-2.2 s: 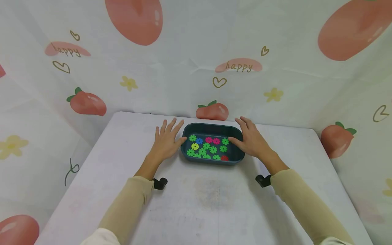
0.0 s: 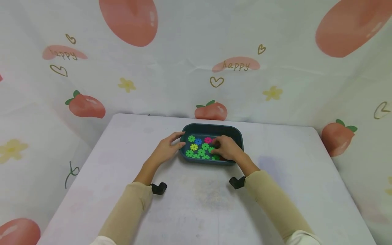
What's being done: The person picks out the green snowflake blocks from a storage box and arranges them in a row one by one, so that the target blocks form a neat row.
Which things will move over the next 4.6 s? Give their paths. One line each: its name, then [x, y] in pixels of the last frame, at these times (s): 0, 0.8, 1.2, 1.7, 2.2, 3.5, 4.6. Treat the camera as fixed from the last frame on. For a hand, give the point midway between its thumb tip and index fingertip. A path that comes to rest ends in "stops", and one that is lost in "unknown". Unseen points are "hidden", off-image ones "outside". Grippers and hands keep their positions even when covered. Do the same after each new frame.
green snowflake block: [211, 150] [212, 149] [212, 147] [211, 143] [217, 140] [248, 133] [255, 142]
right hand: [210, 149] [210, 150] [210, 148] [209, 143] [214, 138] [248, 131] [256, 140]

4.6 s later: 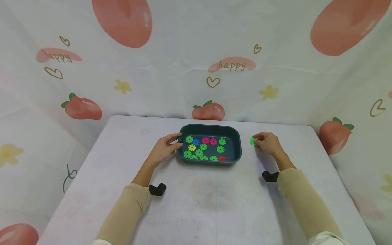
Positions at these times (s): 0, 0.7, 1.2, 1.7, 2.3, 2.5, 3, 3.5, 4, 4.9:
right hand: [253, 140] [252, 138] [250, 131] [244, 129] unknown

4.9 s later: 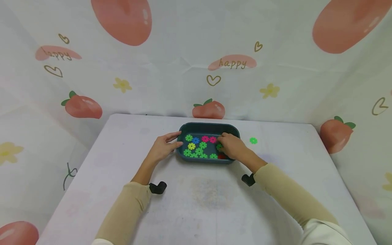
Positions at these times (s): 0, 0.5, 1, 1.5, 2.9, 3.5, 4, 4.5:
green snowflake block: [219, 147] [219, 147] [218, 148] [217, 146] [234, 135] [249, 137] [258, 140] [262, 143]
right hand: [216, 148] [216, 149] [215, 150] [214, 147] [235, 134] [249, 135] [259, 138] [264, 141]

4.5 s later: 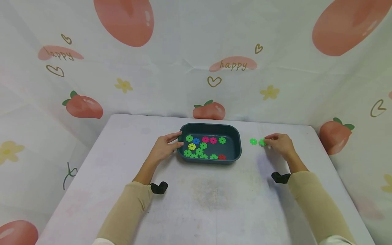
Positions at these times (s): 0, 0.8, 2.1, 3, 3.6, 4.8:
right hand: [264, 140] [263, 141] [244, 126] [226, 130] [217, 133] [218, 140]

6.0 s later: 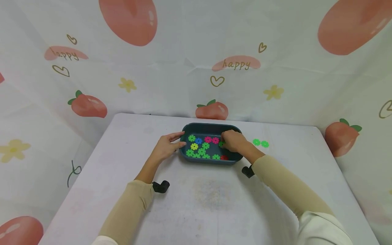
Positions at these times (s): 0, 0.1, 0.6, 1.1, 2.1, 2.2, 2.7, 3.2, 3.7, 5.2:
green snowflake block: [222, 144] [222, 145] [221, 145] [219, 139] [229, 138] [231, 137] [241, 138] [247, 138] [252, 138] [273, 144]
right hand: [220, 145] [220, 146] [219, 147] [216, 142] [226, 137] [228, 136] [240, 137] [246, 137] [251, 136] [275, 142]

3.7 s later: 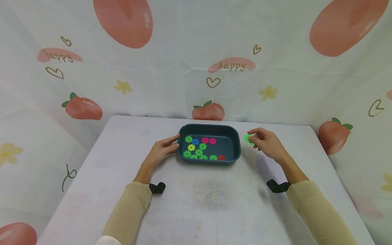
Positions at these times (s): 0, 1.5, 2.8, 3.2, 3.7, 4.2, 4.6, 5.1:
green snowflake block: [248, 138] [269, 144] hidden hidden hidden hidden [269, 145] [269, 145]
right hand: [247, 137] [270, 142] [261, 127] [254, 126] [244, 125] [235, 126] unknown

